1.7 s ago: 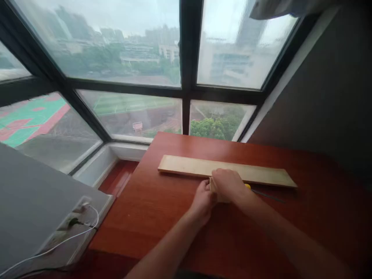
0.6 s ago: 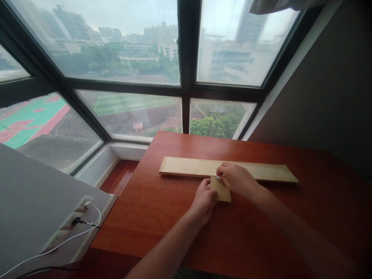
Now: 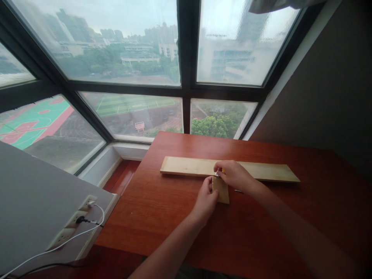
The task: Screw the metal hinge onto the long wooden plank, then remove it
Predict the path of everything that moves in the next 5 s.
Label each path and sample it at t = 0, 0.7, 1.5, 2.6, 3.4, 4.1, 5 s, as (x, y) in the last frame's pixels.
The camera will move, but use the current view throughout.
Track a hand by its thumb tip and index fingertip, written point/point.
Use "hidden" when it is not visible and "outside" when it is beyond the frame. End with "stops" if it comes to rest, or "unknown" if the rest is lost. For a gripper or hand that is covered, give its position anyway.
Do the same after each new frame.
yellow and black screwdriver: hidden hidden hidden (238, 157) (232, 159) (226, 155) (225, 155)
left hand: (221, 191)/(219, 178) (212, 187)/(219, 181) (211, 187)/(219, 184) (213, 178)/(211, 166) stops
right hand: (219, 172)/(215, 173) (219, 171)/(214, 173) (239, 192)/(237, 194) (245, 141)/(243, 142) (229, 146)/(237, 146) (224, 143)/(225, 138) (224, 142)/(228, 141)

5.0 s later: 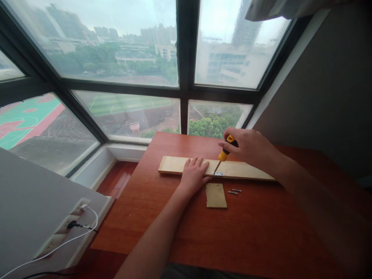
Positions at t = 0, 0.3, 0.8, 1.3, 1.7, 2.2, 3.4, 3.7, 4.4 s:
right hand: (222, 143)/(226, 142) (224, 143)/(227, 142) (223, 140)/(228, 142) (226, 144)/(223, 141) (224, 142)/(225, 141) (229, 146)/(223, 139) (226, 145)/(220, 138) (222, 139)/(225, 140) (229, 144)/(225, 138)

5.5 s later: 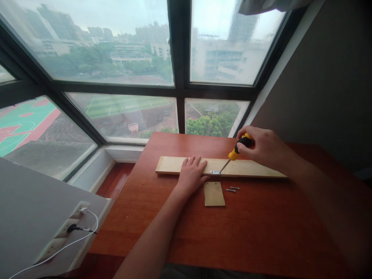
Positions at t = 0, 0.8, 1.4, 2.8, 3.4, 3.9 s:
right hand: (239, 144)/(238, 140) (231, 145)/(230, 136) (231, 141)/(234, 141) (232, 143)/(235, 143) (235, 151)/(228, 141) (238, 153)/(229, 143)

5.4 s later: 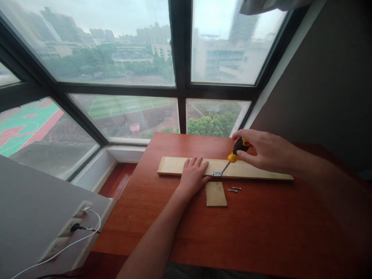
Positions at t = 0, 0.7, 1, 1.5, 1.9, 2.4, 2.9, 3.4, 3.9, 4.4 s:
right hand: (237, 151)/(232, 142) (233, 145)/(233, 145) (232, 144)/(236, 142) (232, 148)/(234, 140) (237, 152)/(227, 141) (238, 152)/(228, 142) (236, 153)/(227, 143) (240, 156)/(231, 146) (241, 150)/(234, 139) (239, 150)/(233, 140)

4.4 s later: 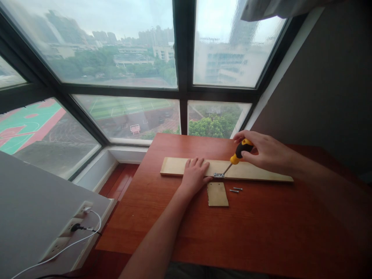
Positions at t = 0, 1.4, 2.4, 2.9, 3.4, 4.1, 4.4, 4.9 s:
yellow and black screwdriver: (235, 158) (238, 159) hidden hidden hidden hidden (253, 178) (238, 159)
silver screw: (223, 174) (223, 174) (222, 173) (222, 173) (222, 174) (233, 187) stops
right hand: (240, 151)/(234, 141) (250, 147)/(243, 130) (221, 171)/(228, 175) (225, 174)/(224, 175) (224, 173)/(225, 177) (236, 186)/(236, 189) (247, 178)/(238, 170) (246, 144)/(249, 143)

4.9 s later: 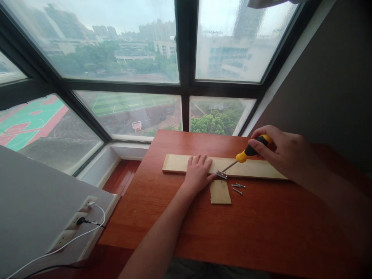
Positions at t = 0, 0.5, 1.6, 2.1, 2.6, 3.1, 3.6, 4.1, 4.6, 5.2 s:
metal hinge: (221, 175) (222, 175) (222, 174) (221, 175) (221, 175) (221, 172) (217, 170) (218, 169) (218, 173) (219, 174)
yellow and black screwdriver: (242, 157) (237, 156) (228, 156) (229, 154) (228, 154) (248, 157) (269, 173) (251, 186) (247, 185) (248, 188)
left hand: (215, 176)/(212, 162) (216, 176)/(212, 162) (216, 176)/(213, 162) (211, 176)/(213, 163) (218, 173)/(218, 173) (217, 170)/(217, 170) (214, 170)/(211, 170) (214, 167)/(213, 169) (218, 170)/(218, 171) (217, 172)/(214, 173)
right hand: (250, 141)/(253, 140) (243, 144)/(246, 143) (234, 150)/(225, 139) (235, 148)/(225, 136) (234, 145)/(225, 135) (260, 140)/(260, 135) (267, 154)/(264, 145) (223, 166)/(221, 163) (220, 170)/(222, 173) (221, 170)/(222, 173)

